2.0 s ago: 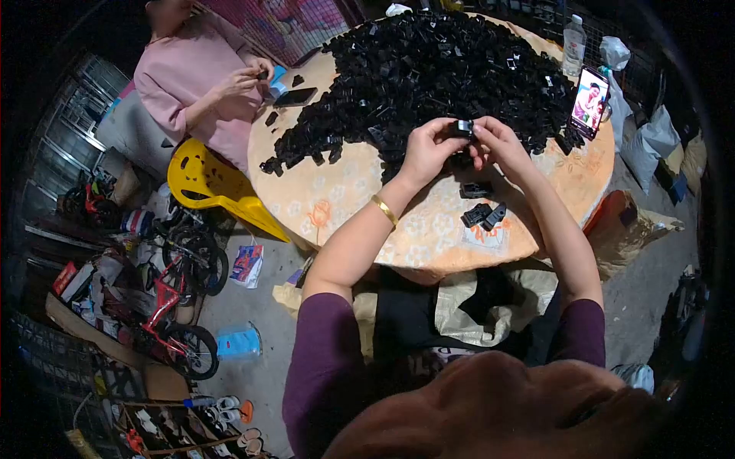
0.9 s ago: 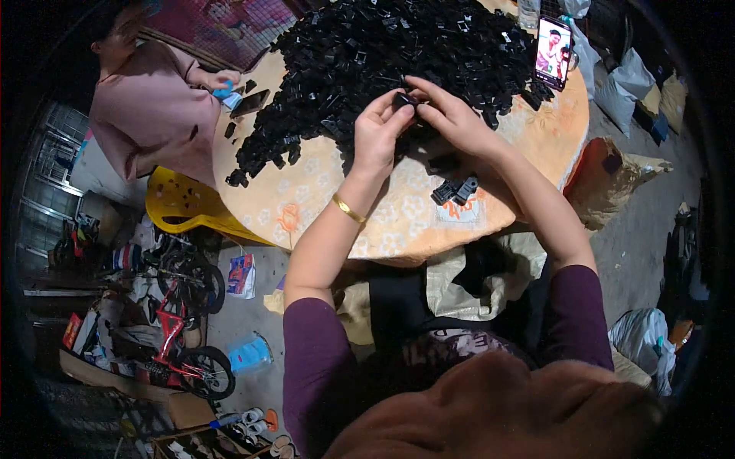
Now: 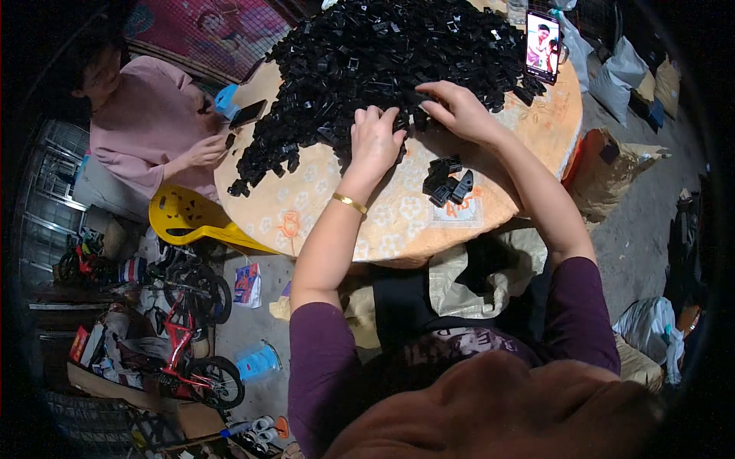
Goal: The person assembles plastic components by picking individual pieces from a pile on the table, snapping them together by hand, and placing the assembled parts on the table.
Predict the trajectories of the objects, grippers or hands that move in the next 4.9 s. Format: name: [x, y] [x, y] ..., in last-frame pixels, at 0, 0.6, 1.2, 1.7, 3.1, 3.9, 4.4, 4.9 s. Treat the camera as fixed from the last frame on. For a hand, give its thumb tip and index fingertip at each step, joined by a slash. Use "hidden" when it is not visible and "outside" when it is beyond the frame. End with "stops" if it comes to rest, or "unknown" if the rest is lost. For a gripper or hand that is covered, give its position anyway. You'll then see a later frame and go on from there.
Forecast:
black plastic buckle: [399, 122] [394, 127] [398, 114] [407, 109] [427, 164] [427, 175] stops
small black plastic clip: hidden [425, 92] [412, 110] hidden hidden hidden hidden hidden
left hand: [403, 133]/[398, 115] [382, 134]/[389, 115] [392, 119]/[391, 118] [412, 124]/[406, 115] [441, 158]/[438, 136] [409, 136]/[403, 116] [407, 118]/[409, 103] [409, 118]/[404, 102]
right hand: [426, 100]/[418, 84] [432, 93]/[422, 81] [421, 111]/[411, 106] [421, 109]/[413, 100] [418, 120]/[410, 109] [426, 107]/[405, 88] [421, 104]/[414, 98] [418, 111]/[410, 101]

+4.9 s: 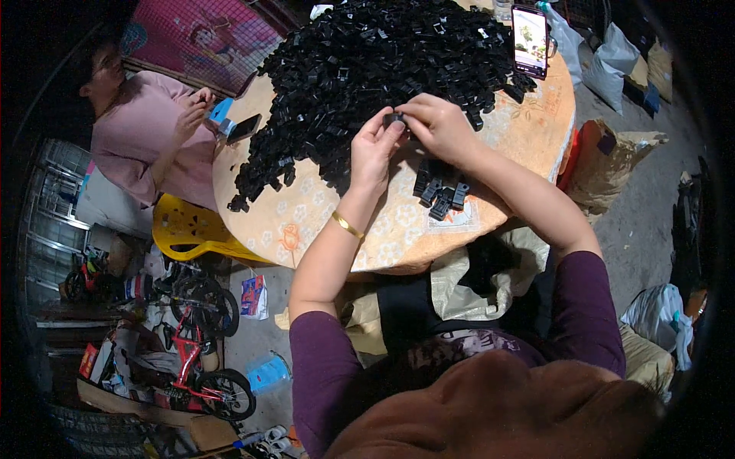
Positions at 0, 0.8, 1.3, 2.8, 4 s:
black plastic buckle: [394, 120] [440, 168] hidden hidden hidden
black plastic buckle: hidden hidden hidden [404, 128] [399, 108]
left hand: [400, 125]/[394, 109] [427, 168]/[429, 152] [441, 142]/[441, 127] [412, 137]/[407, 124] [400, 115]/[397, 99]
right hand: [408, 117]/[399, 108] [428, 139]/[417, 118] [438, 99]/[430, 81] [440, 98]/[447, 79] [410, 113]/[403, 98]

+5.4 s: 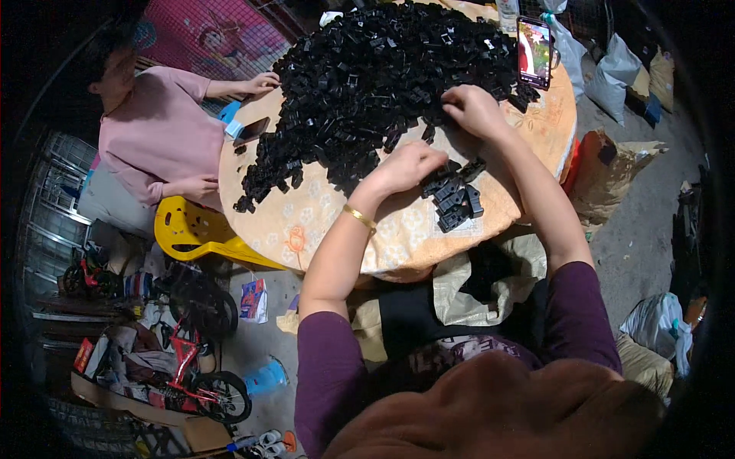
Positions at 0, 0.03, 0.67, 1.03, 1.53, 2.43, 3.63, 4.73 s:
black plastic buckle: hidden hidden [395, 124] [406, 115] [409, 110] [410, 118] [402, 109] [402, 107]
left hand: [438, 156]/[436, 153] [440, 156]/[436, 158] [399, 129]/[396, 120] [408, 122]/[407, 119] [406, 116]/[410, 112] [387, 111]/[409, 106] [399, 116]/[398, 105] [396, 116]/[399, 104]
right hand: [446, 102]/[447, 93] [443, 110]/[445, 101] [424, 115]/[415, 108] [423, 121]/[409, 95] [423, 114]/[419, 98] [420, 117]/[404, 106] [415, 117]/[412, 103] [415, 119]/[418, 104]

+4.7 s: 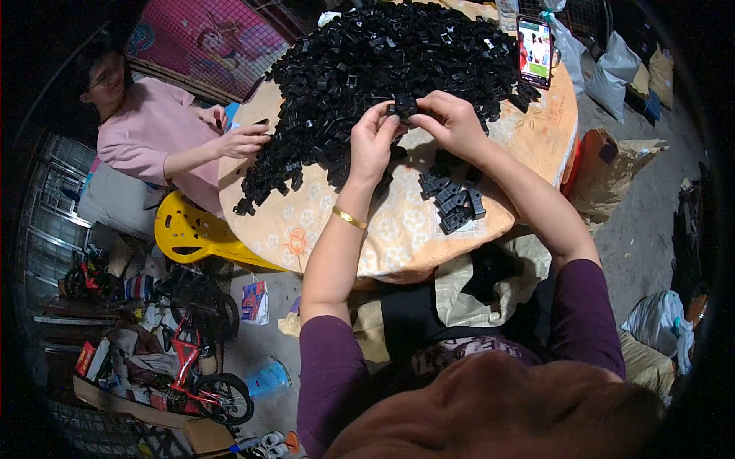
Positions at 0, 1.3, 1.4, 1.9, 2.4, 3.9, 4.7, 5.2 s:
black plastic buckle: [403, 108] [404, 112] [404, 111] [402, 117] [402, 119] [452, 155] hidden hidden
black plastic buckle: hidden hidden hidden hidden hidden [399, 150] [390, 117] [388, 108]
small black plastic clip: hidden hidden hidden hidden hidden [422, 89] [399, 101] hidden
left hand: [397, 117]/[400, 105] [404, 120]/[401, 106] [403, 119]/[401, 106] [401, 120]/[395, 111] [408, 121]/[404, 112] [402, 156]/[400, 145] [394, 122]/[390, 113] [392, 115]/[381, 105]
right hand: [416, 119]/[419, 105] [412, 130]/[412, 106] [413, 129]/[412, 105] [411, 132]/[413, 106] [416, 130]/[410, 113] [419, 88]/[428, 81] [406, 95]/[400, 86] [396, 117]/[395, 107]

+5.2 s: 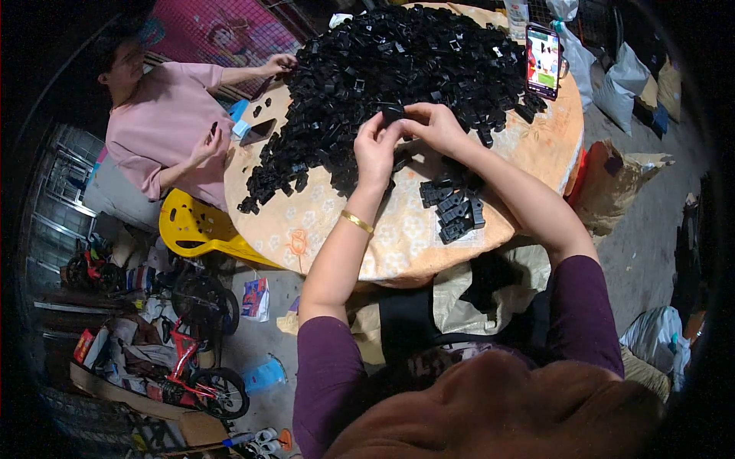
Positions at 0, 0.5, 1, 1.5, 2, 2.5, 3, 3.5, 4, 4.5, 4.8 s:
black plastic buckle: [392, 112] [392, 113] [388, 113] [383, 122] [438, 166] [437, 167] hidden hidden hidden hidden hidden
black plastic buckle: hidden hidden hidden hidden hidden hidden [440, 98] [400, 122] [391, 135] [398, 133] [423, 144]
left hand: [395, 120]/[385, 110] [390, 122]/[386, 110] [390, 123]/[388, 112] [391, 121]/[385, 108] [448, 182]/[445, 151] [407, 158]/[403, 142] [457, 123]/[456, 112] [391, 112]/[402, 115] [374, 111]/[397, 125] [390, 125]/[401, 124] [424, 141]/[425, 127]
right hand: [399, 122]/[399, 112] [400, 119]/[398, 117] [400, 123]/[399, 110] [399, 131]/[397, 115] [446, 102]/[454, 89] [439, 80]/[439, 74] [443, 77]/[436, 64] [416, 122]/[403, 108] [407, 133]/[389, 109] [405, 138]/[386, 110] [421, 120]/[417, 110]

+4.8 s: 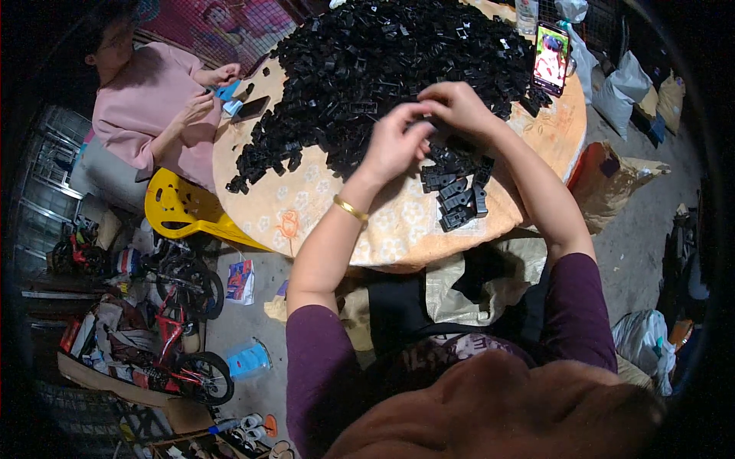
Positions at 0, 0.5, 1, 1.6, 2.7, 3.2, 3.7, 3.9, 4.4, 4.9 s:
black plastic buckle: hidden [382, 165] [410, 120] [401, 117] [403, 118] [403, 109] [440, 163] [443, 167] hidden hidden
black plastic buckle: hidden hidden hidden hidden hidden hidden [419, 125] [420, 125] [405, 109] [403, 107]
left hand: [429, 126]/[430, 112] [383, 172]/[376, 150] [408, 130]/[406, 112] [390, 106]/[400, 102] [386, 103]/[406, 102] [416, 121]/[415, 110] [446, 172]/[448, 156] [421, 133]/[421, 117] [405, 114]/[398, 108] [403, 112]/[406, 110]
right hand: [425, 105]/[421, 95] [427, 102]/[420, 89] [421, 88]/[413, 83] [410, 120]/[400, 105] [411, 116]/[402, 101] [413, 105]/[406, 88] [448, 77]/[450, 70] [429, 92]/[431, 78] [419, 107]/[407, 93] [412, 113]/[403, 93]

